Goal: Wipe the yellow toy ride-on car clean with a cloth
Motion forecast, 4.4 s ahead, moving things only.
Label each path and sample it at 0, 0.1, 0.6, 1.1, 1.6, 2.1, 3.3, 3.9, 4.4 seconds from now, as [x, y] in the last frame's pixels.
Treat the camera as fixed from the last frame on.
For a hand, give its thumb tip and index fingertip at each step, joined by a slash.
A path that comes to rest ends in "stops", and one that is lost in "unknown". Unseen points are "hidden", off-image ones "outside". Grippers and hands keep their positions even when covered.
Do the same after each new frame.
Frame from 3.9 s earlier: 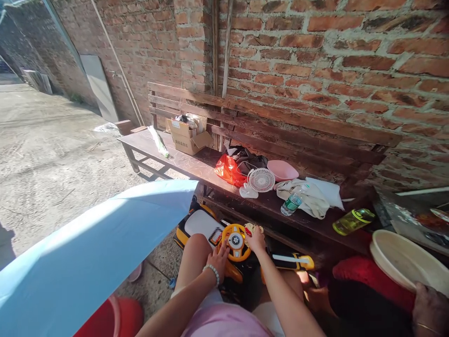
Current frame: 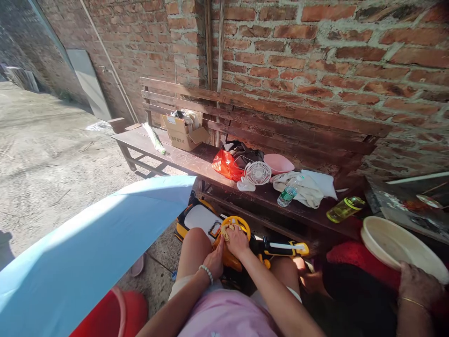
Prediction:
pale yellow cloth: [229, 230] [230, 232] [243, 242] [245, 221] [238, 244] [230, 218] [268, 241] [282, 246] [285, 245]
left hand: [218, 264]/[223, 233] [218, 265]/[223, 234] [218, 267]/[230, 243] [218, 267]/[230, 243] [219, 267]/[229, 243] [219, 268]/[229, 243] [223, 264]/[237, 244] stops
right hand: [227, 238]/[227, 232] [229, 244]/[228, 236] [247, 251]/[243, 243] [246, 228]/[245, 222] [238, 250]/[239, 245] [230, 226]/[229, 220] [272, 238]/[271, 236] [281, 243]/[280, 241] [288, 250]/[286, 242]

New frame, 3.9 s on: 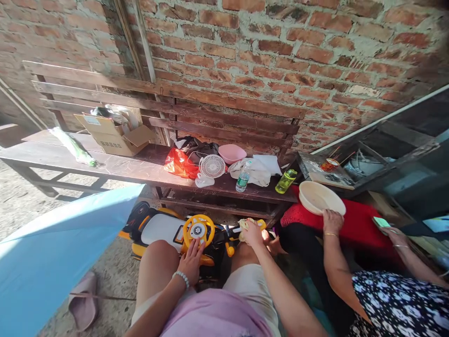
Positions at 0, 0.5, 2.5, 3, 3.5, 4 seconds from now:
pale yellow cloth: [245, 229] [247, 228] [244, 242] [249, 237] [257, 236] hidden
right hand: [243, 228]/[243, 226] [250, 231]/[248, 224] [241, 242]/[244, 230] [252, 242]/[246, 232] [260, 231]/[255, 224] unknown

